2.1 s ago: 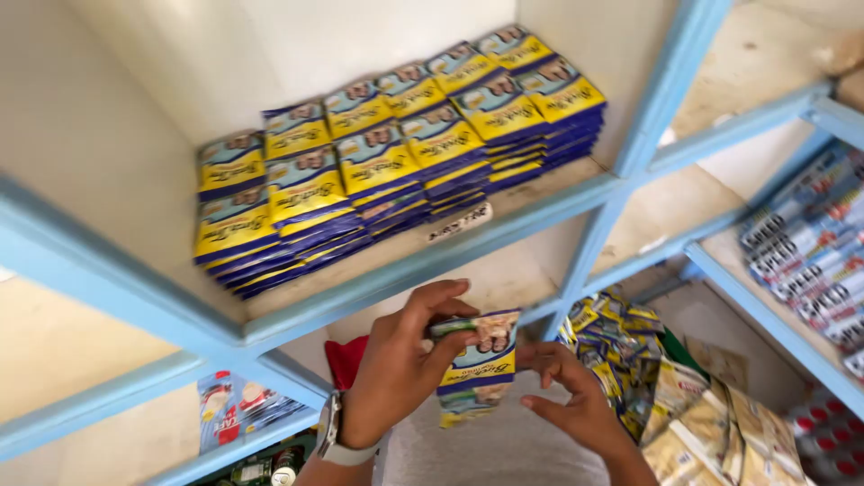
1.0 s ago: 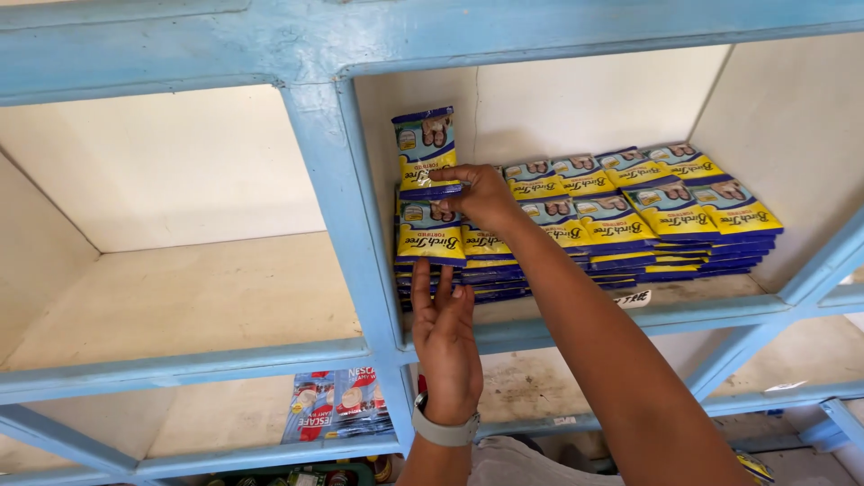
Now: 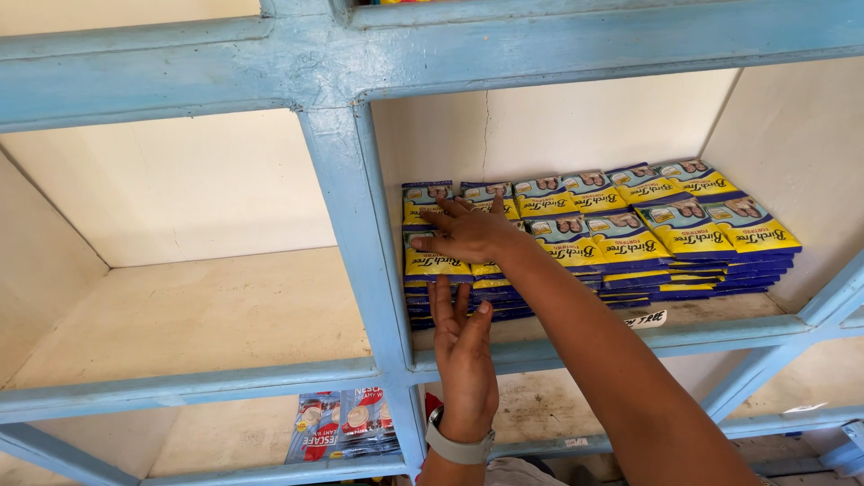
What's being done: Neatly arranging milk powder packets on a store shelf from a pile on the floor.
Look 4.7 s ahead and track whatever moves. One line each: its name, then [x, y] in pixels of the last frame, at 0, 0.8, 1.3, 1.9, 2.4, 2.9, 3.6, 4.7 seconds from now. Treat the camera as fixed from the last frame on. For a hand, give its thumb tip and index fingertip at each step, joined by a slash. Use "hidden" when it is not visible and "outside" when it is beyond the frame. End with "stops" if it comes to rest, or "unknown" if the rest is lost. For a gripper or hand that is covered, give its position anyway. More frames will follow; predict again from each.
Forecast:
left hand: [481, 307]/[443, 276] [571, 387]/[511, 328] outside outside outside outside outside outside
right hand: [413, 245]/[422, 214] [687, 355]/[660, 284] outside outside outside outside outside [837, 475]/[816, 462]

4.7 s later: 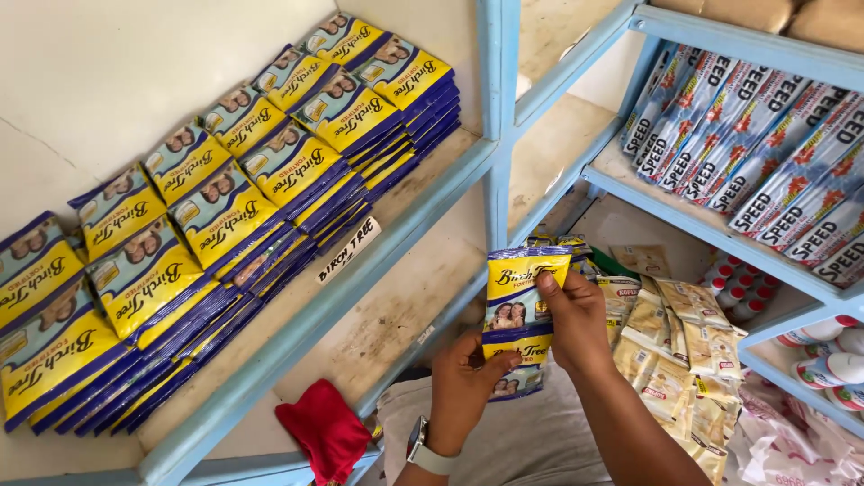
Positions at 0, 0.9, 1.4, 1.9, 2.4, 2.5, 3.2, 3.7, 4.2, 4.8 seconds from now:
yellow and blue Birch Tree twin sachet: [521, 328] [515, 290] [538, 257] [396, 71] [359, 69] [357, 64] [353, 65] [361, 63] [350, 62] [350, 62]
left hand: [516, 355]/[507, 344] [486, 368]/[487, 338] [499, 289]/[496, 281] [372, 81]/[354, 52] [319, 68]/[319, 39] [319, 53]/[330, 46] [356, 72]/[344, 50] [322, 73]/[329, 67] [352, 134]/[340, 113] [577, 382]/[582, 365]
right hand: [546, 277]/[534, 274] [579, 252]/[550, 242] [623, 260]/[604, 232] [470, 169]/[516, 115] [402, 149]/[412, 105] [407, 151]/[424, 93] [361, 140]/[372, 90] [365, 145]/[367, 88] [442, 231]/[435, 168] [573, 349]/[571, 321]

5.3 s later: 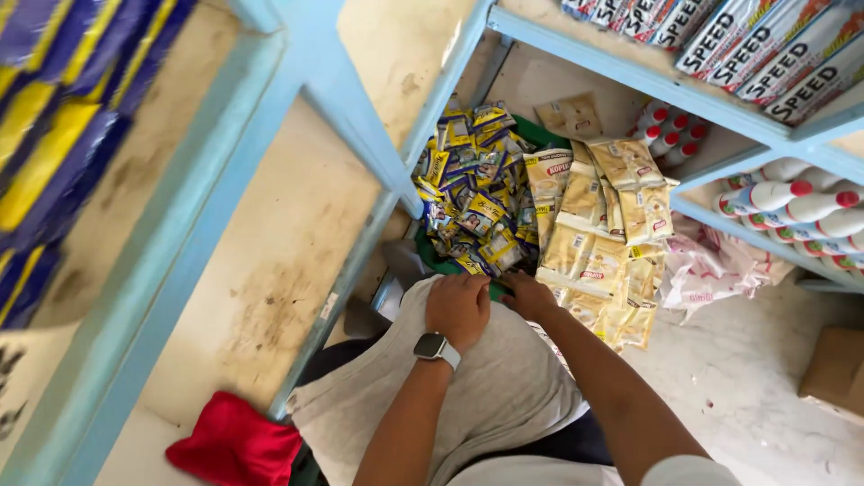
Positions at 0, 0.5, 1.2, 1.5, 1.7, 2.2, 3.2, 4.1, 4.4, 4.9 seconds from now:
yellow and blue Birch Tree twin sachet: hidden [513, 221] [486, 243] [494, 257] [489, 255] [458, 294] [321, 431] outside outside outside
left hand: [488, 287]/[487, 284] [477, 276]/[480, 270] [480, 282]/[482, 272] [474, 278]/[463, 265] [469, 283]/[459, 271] [439, 322]/[412, 289] [191, 485]/[188, 466] outside outside outside
right hand: [502, 298]/[500, 275] [496, 231]/[506, 223] [502, 250]/[503, 248] [515, 280]/[526, 269] [508, 278]/[515, 239] [462, 254]/[457, 234] [412, 325]/[377, 296] [231, 280]/[176, 99] [47, 96]/outside outside

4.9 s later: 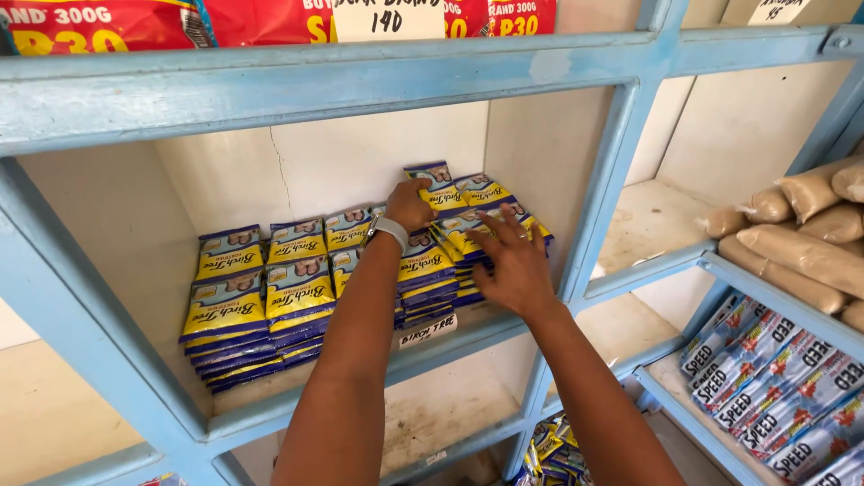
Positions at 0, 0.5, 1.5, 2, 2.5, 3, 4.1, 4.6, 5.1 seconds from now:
left hand: [436, 213]/[431, 185] [451, 203]/[449, 190] [470, 200]/[465, 180] [495, 282]/[498, 243] outside outside outside unknown
right hand: [481, 270]/[470, 233] [433, 270]/[450, 230] [519, 362]/[541, 310] outside outside outside [550, 475]/[547, 474] [550, 470]/[549, 476] [618, 480]/[623, 477]

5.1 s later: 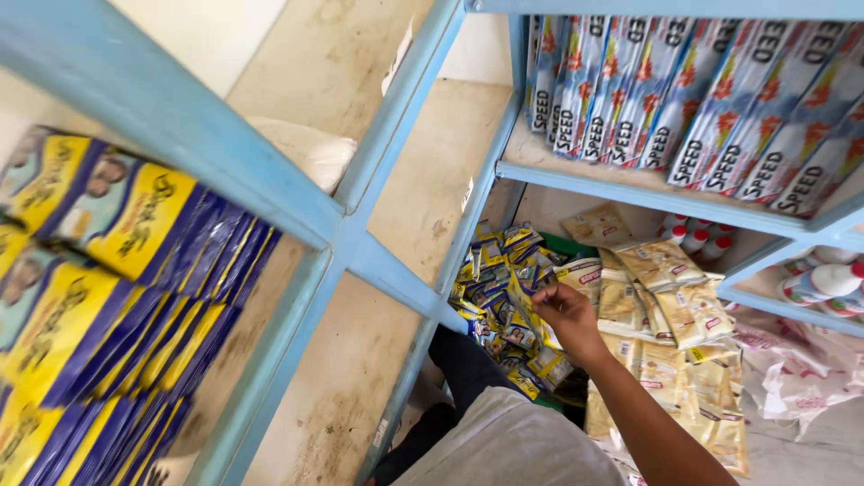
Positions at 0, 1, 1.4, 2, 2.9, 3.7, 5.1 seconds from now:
yellow and blue Birch Tree twin sachet: [528, 304] outside outside outside outside outside outside
right hand: [534, 305]/[536, 299] [464, 472]/[454, 427] [406, 458]/[407, 471] [381, 440]/[378, 453] [90, 483]/[40, 468] [44, 448]/[9, 427] [131, 435]/[43, 355]

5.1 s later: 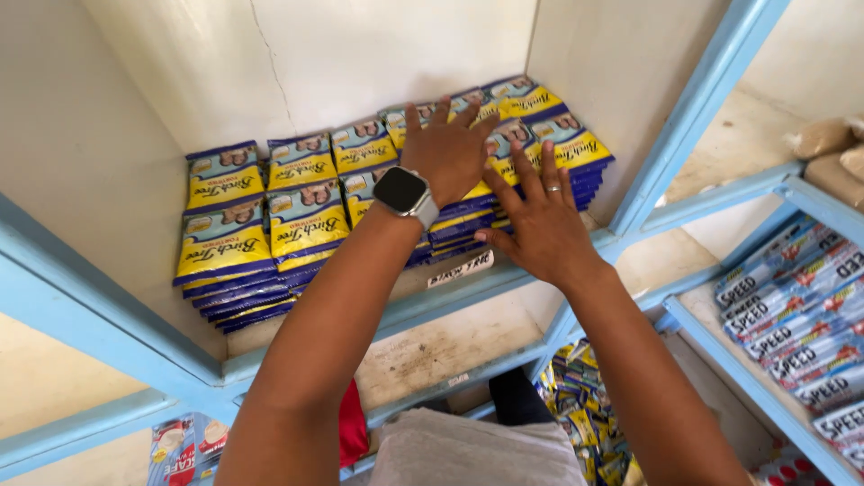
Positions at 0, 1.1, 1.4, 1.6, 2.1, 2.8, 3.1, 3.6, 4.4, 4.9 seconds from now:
yellow and blue Birch Tree twin sachet: hidden hidden hidden hidden hidden [562, 393] [587, 398] [529, 402] [518, 413] [489, 391]
left hand: [484, 152]/[490, 120] outside outside/[567, 474] [555, 470]/[563, 460] [548, 469]/[563, 459] [549, 471]/[562, 461] [557, 471]/[564, 436] [527, 411]/[529, 401] [501, 432]/[496, 371] [479, 410]/[478, 362]
right hand: [476, 234]/[489, 170] [579, 404]/[610, 372] outside/[598, 479] outside/[562, 479] [551, 384]/[553, 373] [564, 415]/[569, 397] [588, 434]/[593, 412] [521, 475]/[522, 443] [536, 408]/[537, 395] [492, 445]/[500, 379]

